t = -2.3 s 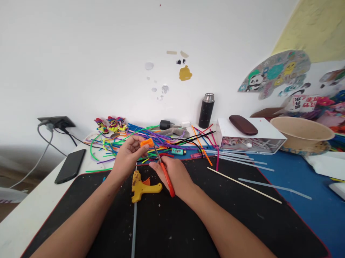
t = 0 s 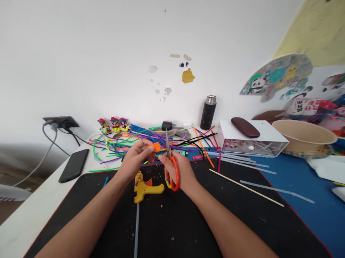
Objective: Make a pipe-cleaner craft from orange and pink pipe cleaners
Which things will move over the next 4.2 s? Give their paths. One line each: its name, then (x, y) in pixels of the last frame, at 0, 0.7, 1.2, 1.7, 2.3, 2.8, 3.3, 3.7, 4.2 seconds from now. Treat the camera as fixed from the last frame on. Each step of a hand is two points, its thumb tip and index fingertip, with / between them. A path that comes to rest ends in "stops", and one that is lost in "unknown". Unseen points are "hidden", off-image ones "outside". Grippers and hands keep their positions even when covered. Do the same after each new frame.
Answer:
folded orange pipe-cleaner piece: (155, 148) (162, 151) (162, 151) (161, 153) stops
left hand: (155, 146)/(152, 147) (161, 154)/(161, 154) (159, 153)/(161, 153) (162, 158)/(161, 153) (163, 158)/(160, 155) (163, 157)/(161, 155) (164, 157)/(164, 151) stops

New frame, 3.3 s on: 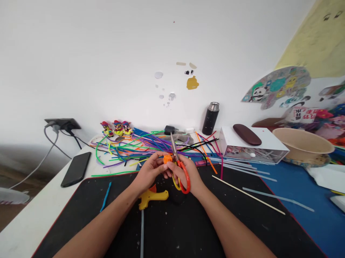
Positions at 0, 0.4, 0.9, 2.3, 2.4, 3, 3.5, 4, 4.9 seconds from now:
folded orange pipe-cleaner piece: (168, 159) (167, 160) (167, 161) (167, 161) (167, 161) (167, 161) (165, 159) (160, 157) (152, 152)
left hand: (170, 164)/(169, 157) (169, 165)/(170, 157) (168, 165)/(171, 158) (168, 165)/(169, 158) (168, 165)/(168, 159) (168, 165)/(171, 158) (168, 163)/(167, 157) (163, 160)/(160, 155) (155, 154)/(152, 151)
right hand: (165, 163)/(168, 162) (165, 162)/(170, 166) (166, 161)/(169, 167) (166, 161)/(169, 167) (165, 161)/(169, 167) (166, 160)/(170, 166) (168, 158)/(168, 163) (169, 157)/(167, 163) (165, 164)/(163, 163)

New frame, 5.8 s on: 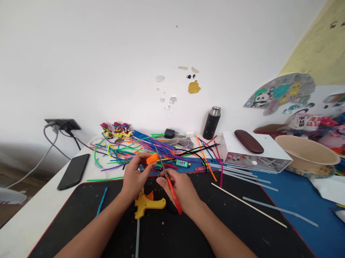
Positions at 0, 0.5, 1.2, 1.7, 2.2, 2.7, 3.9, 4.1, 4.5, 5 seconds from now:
right hand: (157, 179)/(159, 179) (156, 179)/(160, 181) (157, 178)/(162, 183) (160, 177)/(165, 184) (160, 177)/(164, 184) (155, 182)/(161, 182) (153, 185)/(160, 182) (155, 183)/(161, 181) (155, 181)/(163, 184) (161, 177)/(166, 186)

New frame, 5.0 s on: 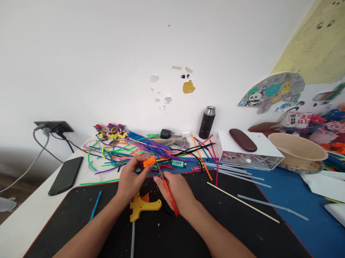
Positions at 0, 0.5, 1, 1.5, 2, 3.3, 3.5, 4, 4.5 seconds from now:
folded orange pipe-cleaner piece: (149, 162) (146, 158) (155, 165) (158, 168) (159, 167) (156, 169) stops
scissors with red and yellow handles: (165, 183) (168, 177) (172, 170) (171, 171) (172, 170) (171, 172) (171, 173) (172, 172) (173, 170)
left hand: (151, 164)/(148, 161) (150, 159)/(146, 158) (158, 167)/(156, 163) (160, 170)/(162, 162) (157, 166)/(164, 166) (159, 168)/(157, 166) (159, 168)/(157, 166) (158, 169)/(158, 164) (156, 168)/(156, 165)
right hand: (156, 178)/(162, 187) (158, 172)/(163, 182) (163, 164)/(165, 173) (163, 165)/(164, 175) (163, 164)/(166, 172) (163, 165)/(163, 173) (159, 168)/(160, 168) (157, 170)/(161, 169) (163, 166)/(162, 165)

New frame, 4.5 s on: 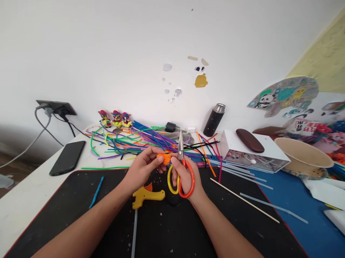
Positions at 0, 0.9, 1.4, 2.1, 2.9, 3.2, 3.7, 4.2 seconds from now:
right hand: (172, 156)/(169, 156) (172, 156)/(167, 155) (165, 161)/(167, 156) (169, 158)/(169, 159) stops

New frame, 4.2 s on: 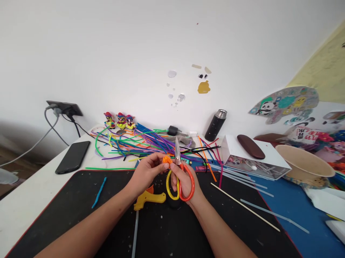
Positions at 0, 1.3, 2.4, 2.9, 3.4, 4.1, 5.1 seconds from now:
folded orange pipe-cleaner piece: (167, 161) (167, 163) (156, 150) (157, 151) (157, 151) (155, 149) (157, 152)
scissors with red and yellow handles: (179, 167) (179, 166) (177, 166) (173, 172) (171, 173) (171, 174) (171, 176)
left hand: (172, 164)/(169, 162) (171, 165)/(171, 162) (161, 152)/(157, 146) (161, 154)/(155, 148) (161, 154)/(156, 148) (159, 152)/(153, 147) (161, 154)/(156, 150)
right hand: (171, 162)/(167, 162) (173, 159)/(172, 168) (174, 158)/(165, 160) (163, 169)/(161, 165) (159, 173)/(161, 166) (156, 179)/(160, 168) (159, 174)/(161, 172)

